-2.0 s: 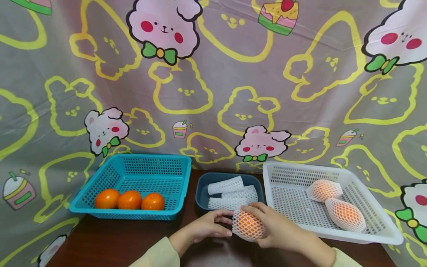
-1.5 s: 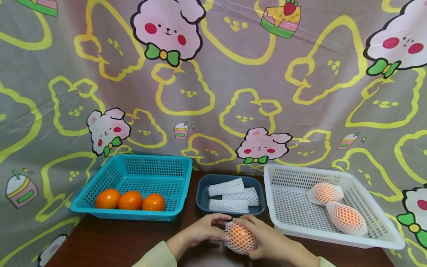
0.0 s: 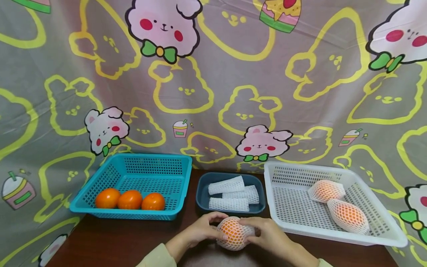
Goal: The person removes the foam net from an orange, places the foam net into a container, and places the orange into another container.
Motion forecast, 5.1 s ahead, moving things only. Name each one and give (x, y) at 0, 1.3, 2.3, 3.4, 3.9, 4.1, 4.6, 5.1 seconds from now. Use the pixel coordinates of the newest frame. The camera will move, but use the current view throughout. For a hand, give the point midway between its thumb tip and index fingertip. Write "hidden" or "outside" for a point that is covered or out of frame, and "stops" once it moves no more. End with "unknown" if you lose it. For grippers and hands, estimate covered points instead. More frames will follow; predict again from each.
orange: (232, 234) (233, 238) (229, 238) (227, 241) stops
white foam net: (235, 233) (237, 235) (232, 235) (228, 237) stops
right hand: (241, 232) (239, 228) (232, 229) (233, 237) (229, 236) (230, 239) (233, 236) (233, 234)

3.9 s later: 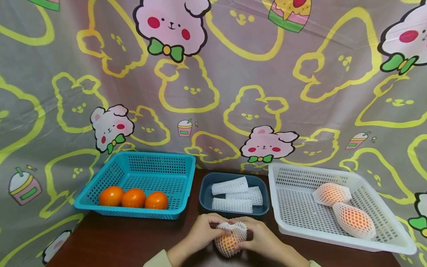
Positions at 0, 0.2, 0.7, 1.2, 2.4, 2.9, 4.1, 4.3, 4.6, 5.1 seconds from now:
white foam net: (230, 237) (230, 237) (232, 235) (231, 237) (235, 236) (235, 232) (238, 226) (239, 221) (241, 212) (243, 196)
left hand: (231, 230) (231, 229) (233, 228) (231, 230) (232, 236) (233, 239) stops
right hand: (232, 237) (233, 241) (236, 237) (236, 235) (236, 236) (237, 232) (237, 224) (237, 218) (240, 209) (246, 195)

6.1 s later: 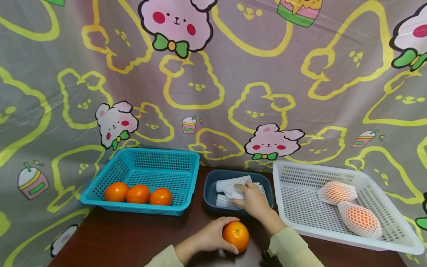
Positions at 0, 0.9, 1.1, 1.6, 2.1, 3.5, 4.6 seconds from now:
orange: (236, 237) (236, 237) (239, 238) (238, 238) (232, 230) (181, 181) (178, 179)
white foam net: (236, 191) (233, 197) (233, 197) (234, 199) (244, 203) stops
left hand: (239, 237) (240, 236) (242, 237) (242, 237) (236, 226) (182, 177) (180, 175)
right hand: (232, 195) (231, 202) (232, 202) (234, 200) (233, 191) (198, 189) (191, 190)

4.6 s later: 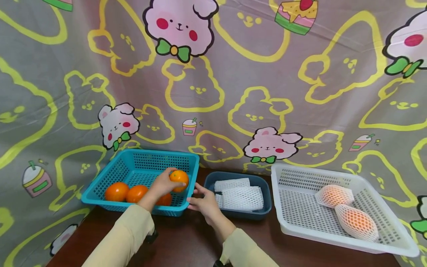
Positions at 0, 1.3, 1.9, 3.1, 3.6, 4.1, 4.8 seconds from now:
left hand: (180, 176) (180, 184) (179, 181) (187, 179) (198, 182) (217, 187) (247, 202)
right hand: (191, 191) (190, 191) (190, 191) (197, 191) (213, 188) (240, 191) (286, 199)

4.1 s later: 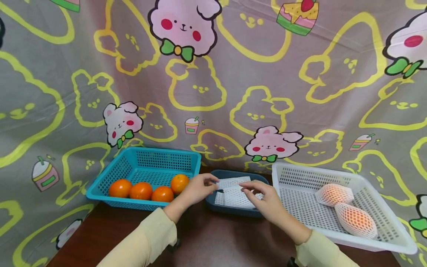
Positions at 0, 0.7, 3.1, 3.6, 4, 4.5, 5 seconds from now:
orange wrapped in white foam net: (356, 220) (356, 220) hidden hidden hidden (330, 206) (320, 202)
left hand: (219, 185) (249, 199) (278, 200) stops
right hand: (242, 188) (286, 197) unknown

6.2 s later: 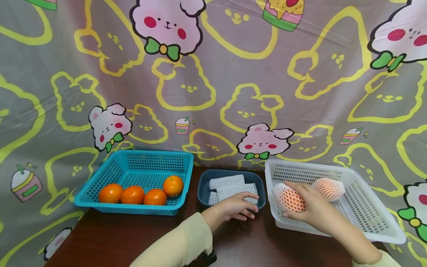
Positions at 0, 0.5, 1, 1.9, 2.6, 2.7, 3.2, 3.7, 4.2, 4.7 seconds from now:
orange wrapped in white foam net: (290, 200) (276, 205) (260, 213) (243, 224) (238, 229) (238, 230) (238, 232) stops
left hand: (259, 204) (248, 203) (241, 212) (239, 219) (239, 223) (239, 224) (238, 226) (236, 223) (235, 222) (235, 228)
right hand: (284, 199) (269, 205) (253, 212) (244, 222) (240, 224) (240, 225) (241, 228) (239, 227) (236, 227) (236, 229)

